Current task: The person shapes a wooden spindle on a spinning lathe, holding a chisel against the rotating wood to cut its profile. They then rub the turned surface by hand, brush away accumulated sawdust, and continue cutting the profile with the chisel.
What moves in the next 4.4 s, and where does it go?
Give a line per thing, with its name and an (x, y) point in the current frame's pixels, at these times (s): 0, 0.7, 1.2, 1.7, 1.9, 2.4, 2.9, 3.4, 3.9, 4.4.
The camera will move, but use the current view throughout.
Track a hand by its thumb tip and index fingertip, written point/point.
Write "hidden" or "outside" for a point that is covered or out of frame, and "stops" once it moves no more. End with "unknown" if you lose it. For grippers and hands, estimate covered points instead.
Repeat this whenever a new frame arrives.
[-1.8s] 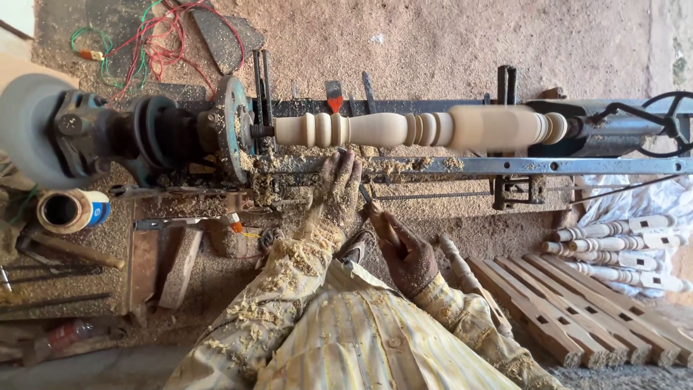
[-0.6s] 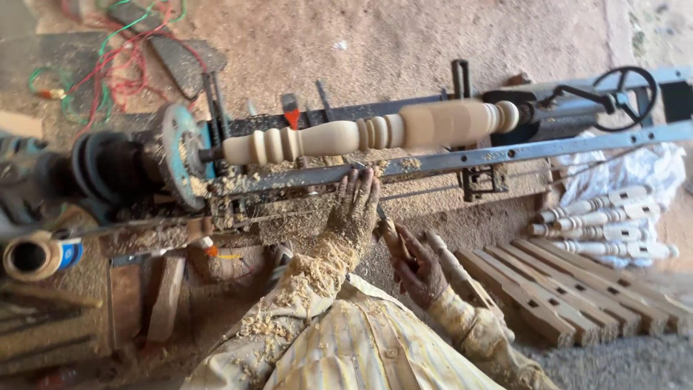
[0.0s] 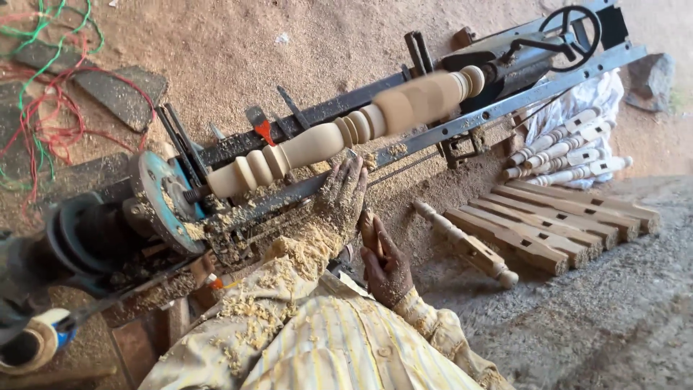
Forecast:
wooden-handled chisel: (367, 220) (365, 222) (371, 215) (394, 206) (400, 201) (415, 186) (416, 195) (411, 190) (396, 197) (371, 208)
left hand: (362, 192)/(363, 166) (365, 193)/(365, 168) (368, 188)/(369, 164) (386, 186)/(379, 159) (386, 178)/(382, 156) (403, 177)/(391, 150) (417, 196)/(399, 161) (404, 195)/(394, 153) (386, 190)/(393, 164) (367, 185)/(365, 157)
right hand: (366, 250)/(375, 218) (360, 247)/(374, 216) (370, 245)/(380, 210) (404, 235)/(406, 202) (416, 229)/(413, 197) (438, 213)/(433, 193) (449, 207)/(427, 195) (440, 204)/(420, 190) (417, 214)/(400, 197) (380, 228)/(376, 204)

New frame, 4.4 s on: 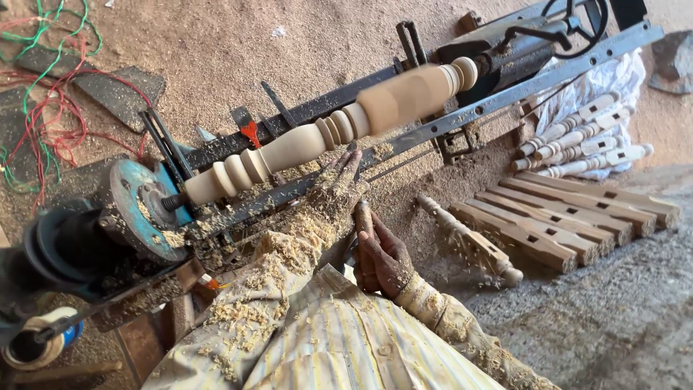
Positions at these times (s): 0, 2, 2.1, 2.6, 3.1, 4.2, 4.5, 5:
wooden-handled chisel: (362, 210) hidden (307, 185) (307, 185) (307, 185) hidden hidden hidden
long flat steel chisel: (281, 108) (311, 163) (315, 162) (373, 212) (337, 256) (312, 237) stops
left hand: (361, 185)/(358, 156) (244, 342)/(290, 293) (310, 389)/(360, 312) (338, 288)/(318, 280) (332, 271)/(339, 222) (303, 230)/(303, 199) (304, 233)/(303, 200) (305, 238)/(302, 204)
right hand: (365, 235)/(363, 208) (362, 184)/(366, 180) (361, 188)/(363, 183) (392, 240)/(400, 245) (360, 273)/(353, 270) (330, 268)/(319, 242) (330, 266)/(318, 240) (332, 273)/(322, 246)

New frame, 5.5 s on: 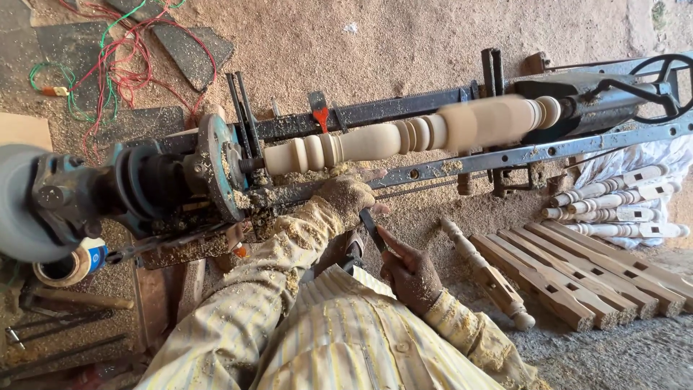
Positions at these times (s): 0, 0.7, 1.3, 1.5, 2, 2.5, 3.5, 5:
long flat steel chisel: (369, 224) (369, 224) (369, 225) (367, 224) (366, 224) (348, 247) (315, 247) (319, 243)
left hand: (355, 230)/(355, 198) (386, 215)/(379, 186) (384, 215)/(374, 195) (382, 219)/(371, 199) (383, 215)/(370, 203) (365, 235)/(342, 224) (333, 232)/(317, 214) (318, 235)/(310, 219)
right hand: (384, 259)/(379, 230) (381, 259)/(376, 230) (377, 259)/(374, 229) (377, 261)/(373, 231) (378, 260)/(374, 230) (360, 285)/(359, 254) (315, 284)/(316, 252) (320, 286)/(317, 248)

